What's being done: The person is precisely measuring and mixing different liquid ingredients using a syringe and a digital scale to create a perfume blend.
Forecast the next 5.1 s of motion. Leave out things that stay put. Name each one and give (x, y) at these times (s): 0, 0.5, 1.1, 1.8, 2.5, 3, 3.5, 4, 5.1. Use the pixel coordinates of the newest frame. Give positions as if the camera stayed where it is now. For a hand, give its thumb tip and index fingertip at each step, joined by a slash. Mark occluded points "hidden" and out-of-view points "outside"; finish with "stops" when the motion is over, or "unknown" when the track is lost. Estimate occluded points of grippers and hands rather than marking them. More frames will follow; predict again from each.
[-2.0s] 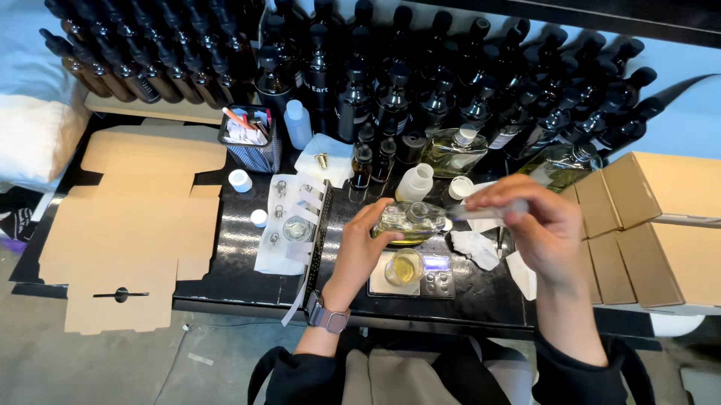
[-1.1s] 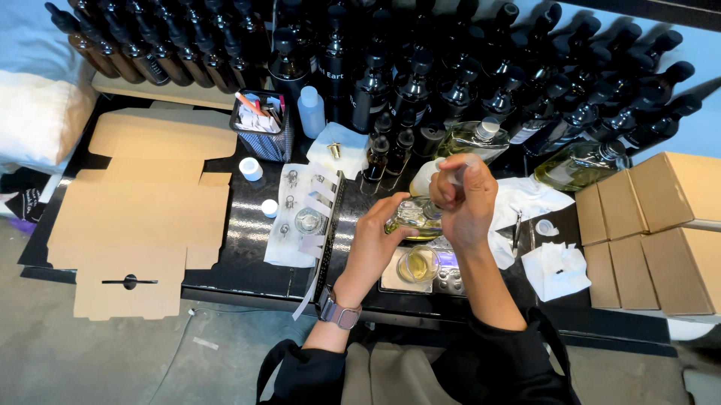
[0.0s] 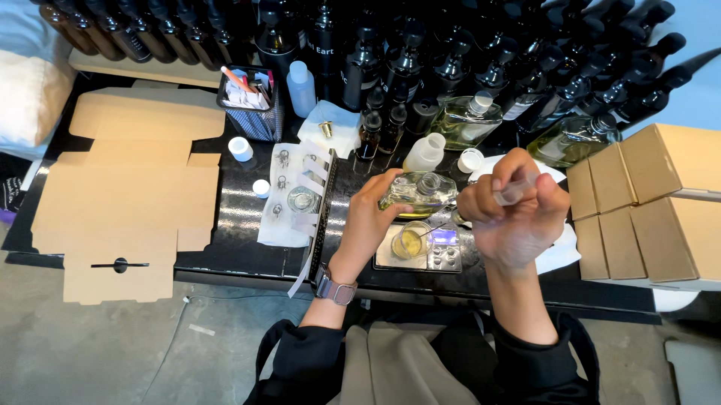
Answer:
clear syringe with long needle: (496, 200) (482, 203) (515, 136) (451, 153) (592, 198) (498, 202) (517, 203) (475, 150) (456, 156)
right hand: (550, 179)/(502, 188) (513, 181)/(492, 185) (553, 125)/(520, 130) (481, 135)/(445, 135) (687, 207)/(601, 206) (543, 184)/(512, 187) (573, 189)/(547, 181) (507, 143)/(479, 140) (488, 136)/(448, 153)

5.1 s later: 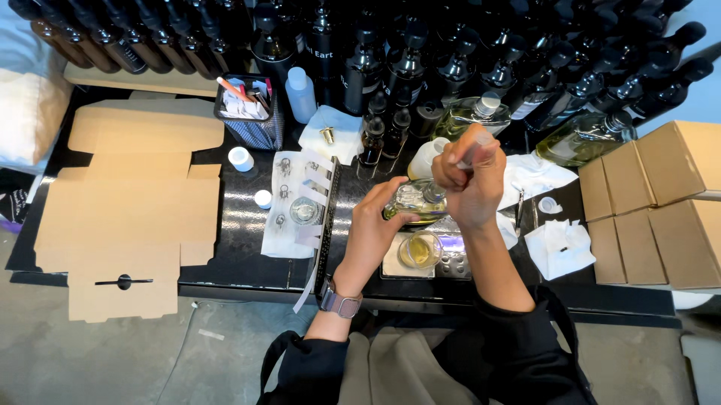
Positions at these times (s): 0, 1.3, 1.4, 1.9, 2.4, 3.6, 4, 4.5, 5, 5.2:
clear syringe with long needle: (464, 163) (503, 215) (503, 215) (558, 158) (456, 157) (630, 215) (518, 222) (499, 220) (603, 184) (509, 159)
right hand: (498, 142)/(455, 160) (542, 199)/(516, 204) (534, 199)/(513, 204) (624, 158)/(580, 144) (479, 142)/(456, 141) outside/(655, 226) (581, 204)/(523, 213) (538, 203)/(511, 202) (700, 190)/(639, 172) (554, 154)/(516, 155)

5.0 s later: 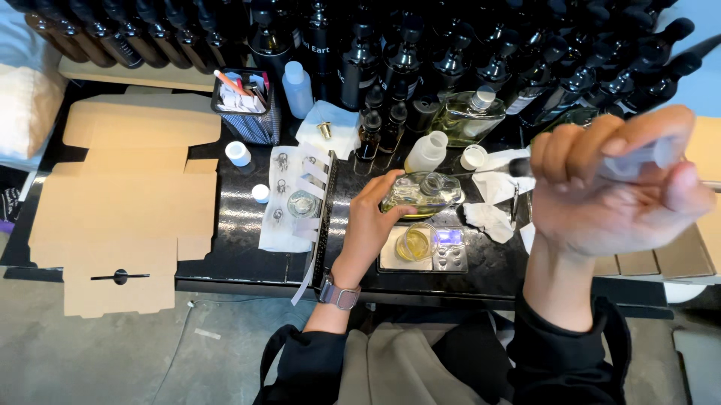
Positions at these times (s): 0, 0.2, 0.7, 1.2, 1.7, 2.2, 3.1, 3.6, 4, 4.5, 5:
clear syringe with long needle: (597, 165) (507, 145) (454, 153) (460, 152) (594, 199) (504, 204) (539, 140) (451, 148) (456, 153) (565, 167) (526, 203)
right hand: (689, 168)/(632, 153) (550, 138)/(512, 141) (480, 138)/(451, 137) (495, 129)/(452, 143) (709, 207)/(615, 206) (543, 186)/(510, 193) (604, 126)/(557, 128) (475, 133)/(448, 133) (486, 129)/(449, 143) (673, 183)/(571, 173) (589, 186)/(535, 194)

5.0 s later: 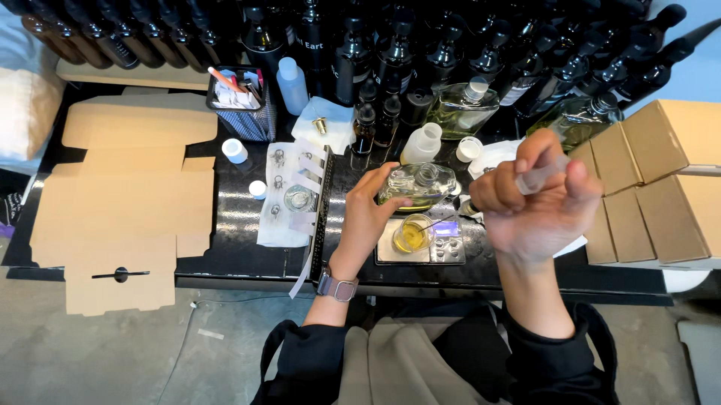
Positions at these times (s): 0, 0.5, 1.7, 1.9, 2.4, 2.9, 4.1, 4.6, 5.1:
clear syringe with long needle: (518, 187) (499, 190) (484, 228) (484, 243) stops
small silver screw cap: hidden hidden (465, 188) (465, 188) (460, 164) (424, 175) stops
right hand: (576, 164)/(525, 176) (536, 173)/(513, 170) (498, 268)/(476, 270) (524, 234)/(497, 234) (461, 175)/(450, 158) (436, 179)/(421, 182) (441, 180)/(431, 182) (434, 183)/(431, 181) (418, 173)/(442, 162)

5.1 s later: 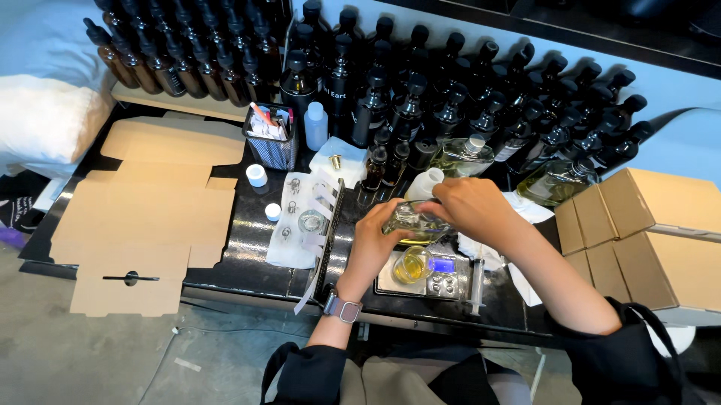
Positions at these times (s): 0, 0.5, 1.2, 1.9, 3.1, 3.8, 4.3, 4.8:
clear syringe with long needle: (477, 282) (477, 282) (477, 282) (477, 282) (477, 282) (477, 282) (480, 277) (589, 225)
flat clear glass bottle of yellowish liquid: (416, 222) (415, 222) (415, 222) (417, 222) (517, 169) (511, 170) stops
small silver screw cap: (429, 208) (430, 208) (431, 209) (431, 211) (543, 152) (529, 155) stops
open translucent white plastic bottle: (425, 183) (425, 183) (425, 183) (425, 183) hidden (426, 189) (420, 194) (415, 213)
left hand: (417, 233)/(404, 200) (417, 233)/(405, 198) (418, 235)/(404, 201) (418, 234)/(403, 199) (506, 173)/(519, 143) (455, 193)/(440, 154) (436, 204)/(432, 165) (432, 226)/(428, 195)
right hand: (422, 209)/(443, 202) (429, 218)/(440, 205) (424, 221)/(432, 207) (422, 229)/(426, 206) (534, 157)/(539, 144) (526, 184)/(530, 164) (489, 312)/(472, 305) (641, 229)/(628, 220)

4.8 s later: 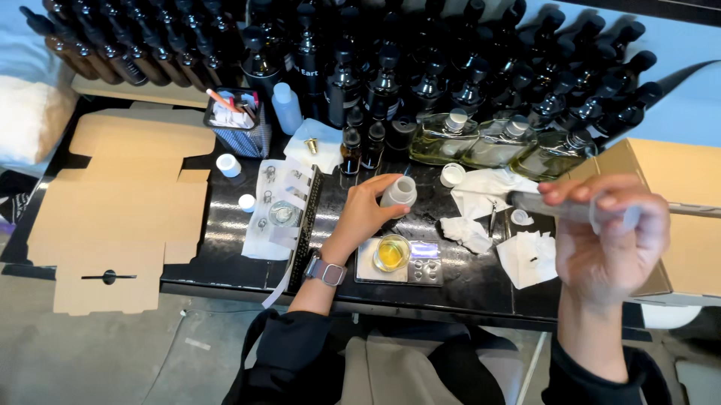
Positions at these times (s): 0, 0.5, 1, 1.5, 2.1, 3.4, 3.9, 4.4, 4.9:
clear syringe with long needle: (567, 209) (427, 158) (424, 145) (459, 140) (440, 191) (500, 191) (470, 240) (480, 250) (480, 250)
open translucent white plastic bottle: (398, 195) (397, 193) (397, 194) (398, 194) (398, 194) (398, 193) (403, 184) (405, 178) (423, 178)
left hand: (409, 210)/(405, 176) (407, 210)/(400, 176) (407, 210)/(399, 176) (408, 211)/(401, 174) (407, 211)/(401, 174) (408, 210)/(401, 175) (414, 200)/(405, 165) (414, 193)/(396, 154) (496, 277)/(499, 250)
right hand: (617, 216)/(604, 206) (442, 142)/(428, 142) (438, 130)/(419, 110) (496, 130)/(457, 140) (487, 166)/(453, 194) (594, 204)/(542, 197) (459, 291)/(450, 286) (475, 272)/(463, 269) (495, 199)/(495, 201)

